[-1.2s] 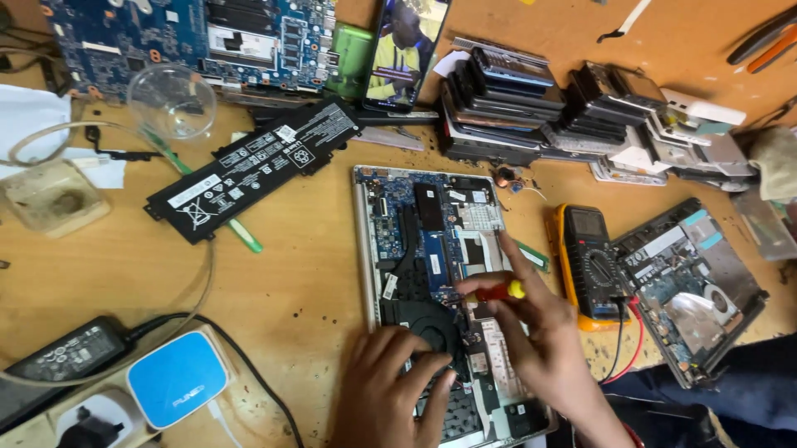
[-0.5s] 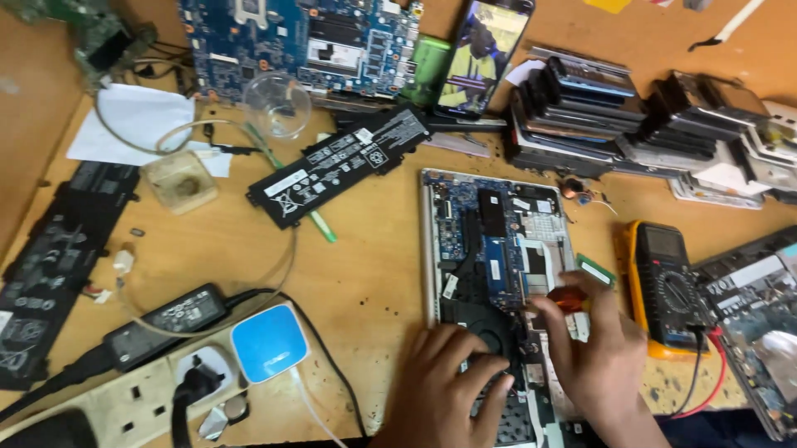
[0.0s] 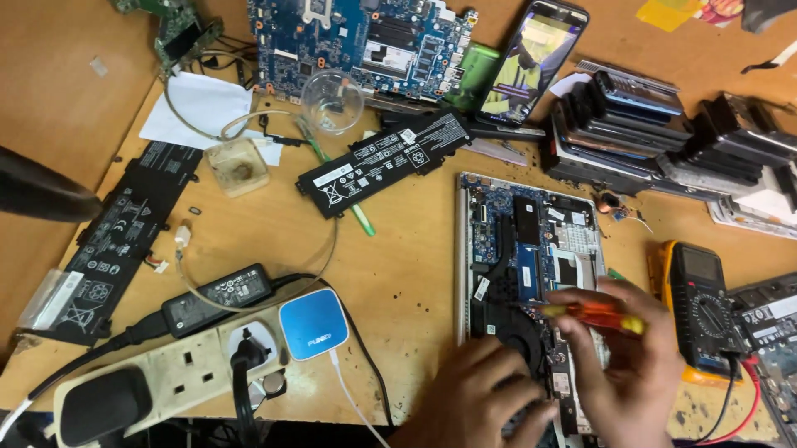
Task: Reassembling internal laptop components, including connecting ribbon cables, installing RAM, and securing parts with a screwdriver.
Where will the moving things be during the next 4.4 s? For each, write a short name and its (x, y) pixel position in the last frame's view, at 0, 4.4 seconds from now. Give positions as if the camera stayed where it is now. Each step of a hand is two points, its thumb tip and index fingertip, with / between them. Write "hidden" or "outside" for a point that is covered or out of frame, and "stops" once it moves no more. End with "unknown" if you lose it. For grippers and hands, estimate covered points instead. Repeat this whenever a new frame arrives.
left hand: (555, 407)/(535, 397) (528, 416)/(491, 424)
right hand: (563, 324)/(595, 289) (550, 231)/(536, 216)

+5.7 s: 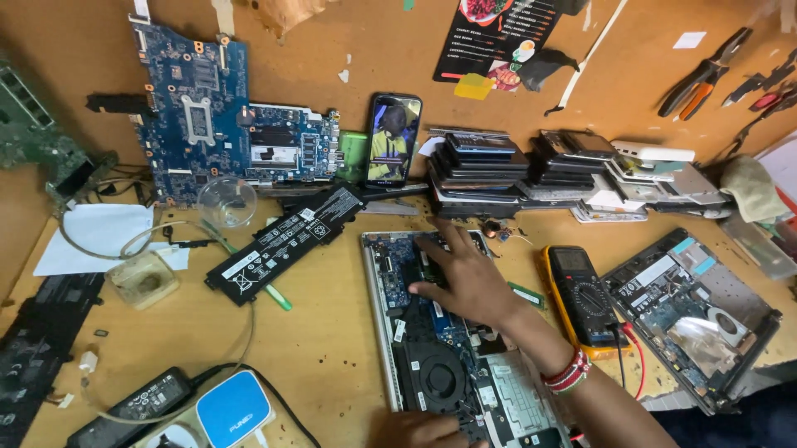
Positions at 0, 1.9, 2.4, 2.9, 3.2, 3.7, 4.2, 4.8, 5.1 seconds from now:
green RAM stick with white label: hidden (592, 290) (597, 277) (631, 271) (652, 263) hidden hidden hidden hidden
green RAM stick: (527, 295) (527, 295) (527, 295) (527, 295) (527, 295) (527, 295) (519, 293) (442, 306) (441, 310)
right hand: (411, 287)/(415, 239) (655, 298)/(537, 248) (658, 292)/(554, 231) (682, 285)/(604, 237) (696, 278)/(638, 238) (578, 254)/(571, 247) (520, 296)/(522, 296) (435, 306)/(433, 312) (433, 299)/(431, 311)

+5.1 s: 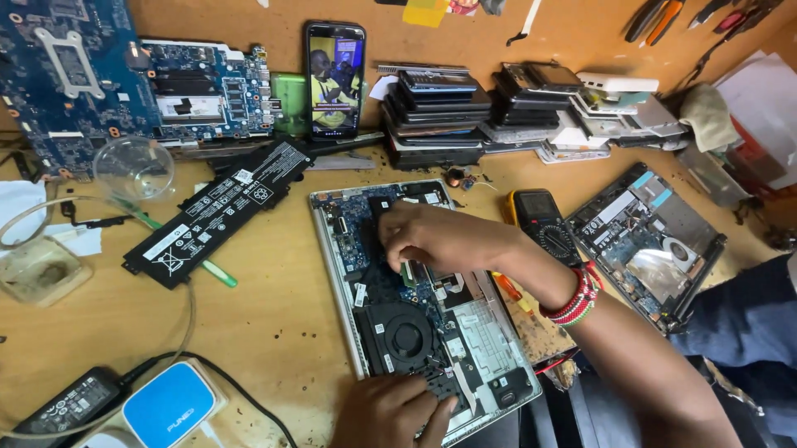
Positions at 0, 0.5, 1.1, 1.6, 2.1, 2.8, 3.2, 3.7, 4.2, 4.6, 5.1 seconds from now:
left hand: (452, 400)/(427, 421) (451, 399)/(423, 424) (453, 400)/(425, 423) (453, 400)/(425, 423) (452, 402)/(424, 424) (454, 401)/(423, 426) (454, 401)/(423, 425) (431, 338)/(417, 301) (424, 308)/(392, 250) (421, 287)/(399, 236) (421, 296)/(409, 239)
right hand: (399, 260)/(398, 273) (397, 260)/(401, 276) (409, 250)/(404, 272) (400, 251)/(400, 272) (397, 252)/(400, 272) (398, 252)/(401, 273) (412, 242)/(394, 260) (412, 282)/(411, 276) (475, 271)/(468, 261) (535, 322)/(533, 310) (546, 348)/(543, 341)

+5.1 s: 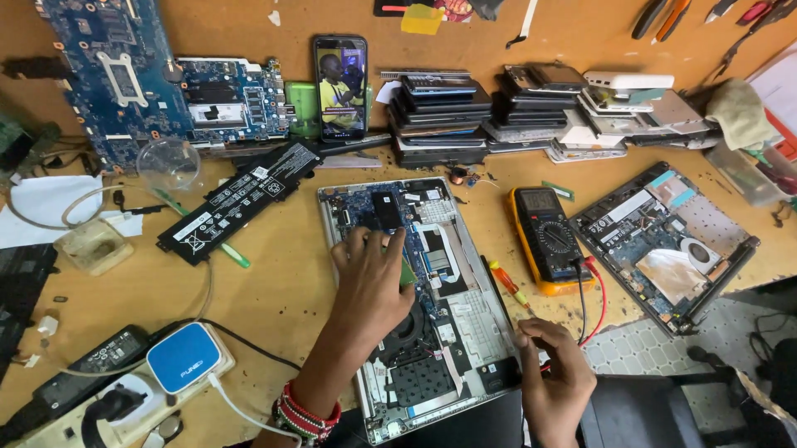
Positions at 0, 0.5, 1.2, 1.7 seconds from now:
left hand: (412, 285)/(401, 230) (404, 274)/(395, 216) stops
right hand: (524, 336)/(522, 329) (519, 354)/(512, 345) stops

